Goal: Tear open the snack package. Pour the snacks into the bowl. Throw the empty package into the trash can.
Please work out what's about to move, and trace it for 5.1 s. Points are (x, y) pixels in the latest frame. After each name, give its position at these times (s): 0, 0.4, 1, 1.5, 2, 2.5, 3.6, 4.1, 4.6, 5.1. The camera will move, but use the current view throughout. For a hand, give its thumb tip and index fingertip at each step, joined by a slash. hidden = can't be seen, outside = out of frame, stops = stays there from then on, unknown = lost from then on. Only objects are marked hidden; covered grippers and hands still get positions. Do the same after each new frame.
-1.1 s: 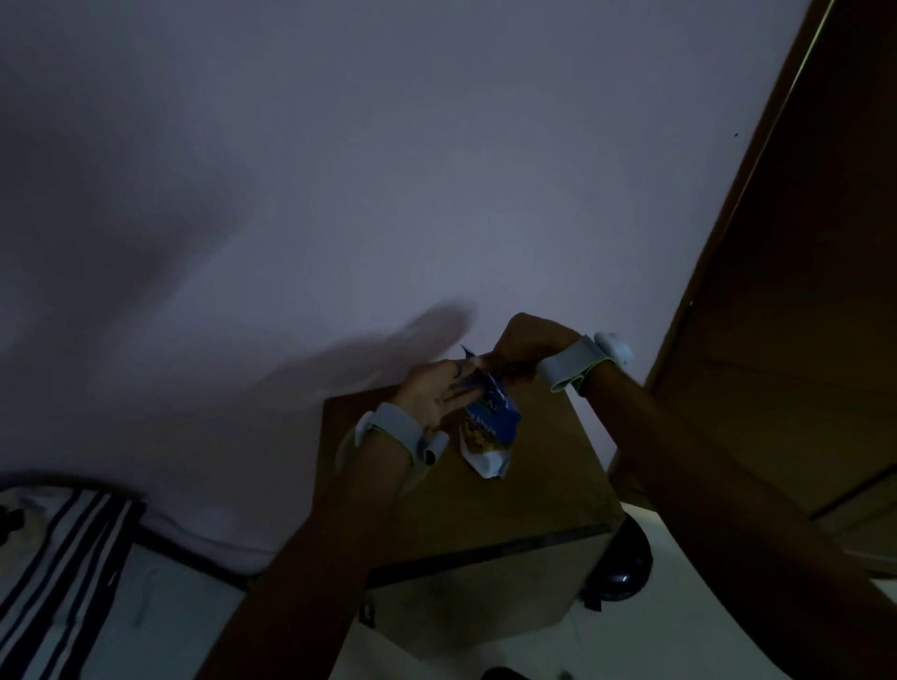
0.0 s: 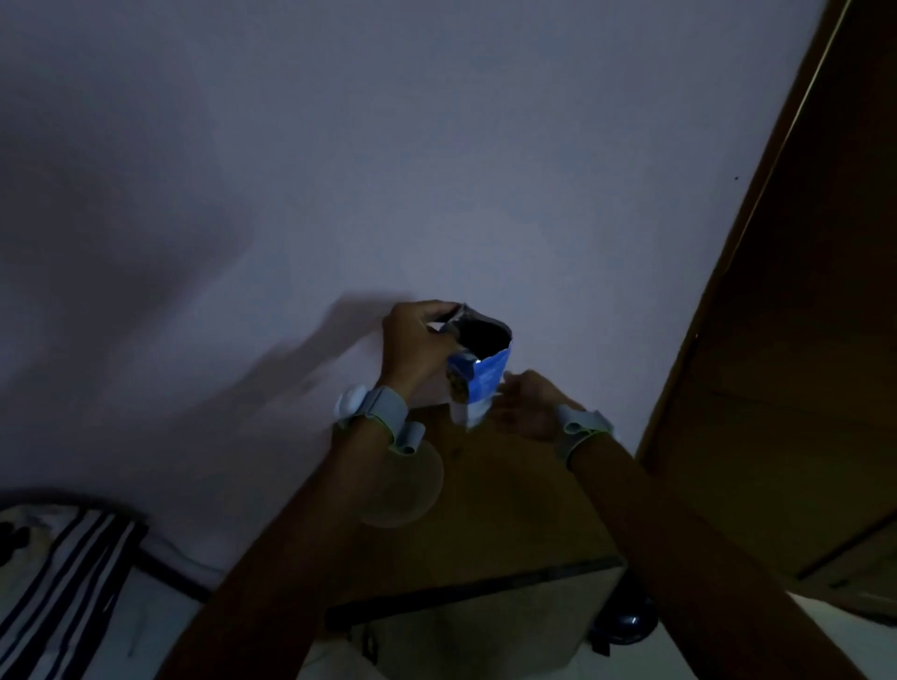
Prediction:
blue and white snack package: (476, 373) (453, 381) (445, 383) (431, 395) (402, 410) (389, 413) (456, 393) (495, 400) (507, 392) (604, 375)
left hand: (449, 332)/(462, 309) (413, 351)/(417, 356) (409, 353)/(415, 354) (381, 422)/(379, 407) (365, 470)/(358, 455) (362, 485)/(354, 459) (423, 373)/(420, 361) (462, 369)/(465, 366) (483, 367)/(479, 358) (534, 409)/(530, 393)
right hand: (503, 382)/(493, 395) (478, 381)/(476, 392) (476, 375)/(440, 394) (473, 351)/(470, 349) (416, 362)/(417, 350) (376, 380)/(378, 352) (474, 373)/(459, 350) (510, 362)/(497, 360) (538, 373)/(525, 364) (671, 401)/(672, 394)

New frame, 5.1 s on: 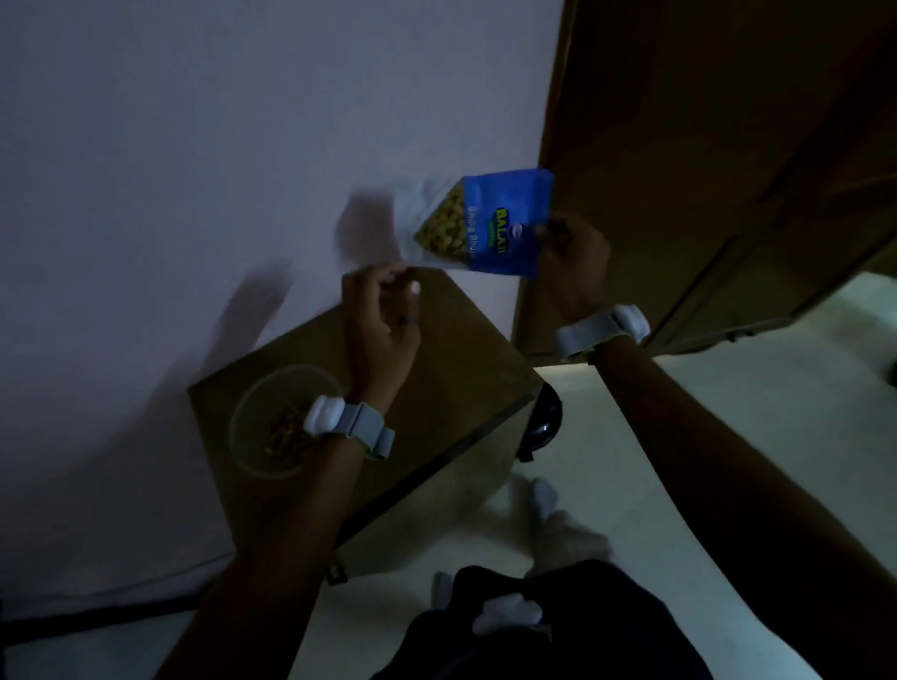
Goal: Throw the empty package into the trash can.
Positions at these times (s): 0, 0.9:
blue and white snack package: (474, 223) (555, 391)
left hand: (413, 286)/(403, 269) (497, 295)/(483, 304)
right hand: (544, 230)/(543, 222) (560, 406)/(571, 407)

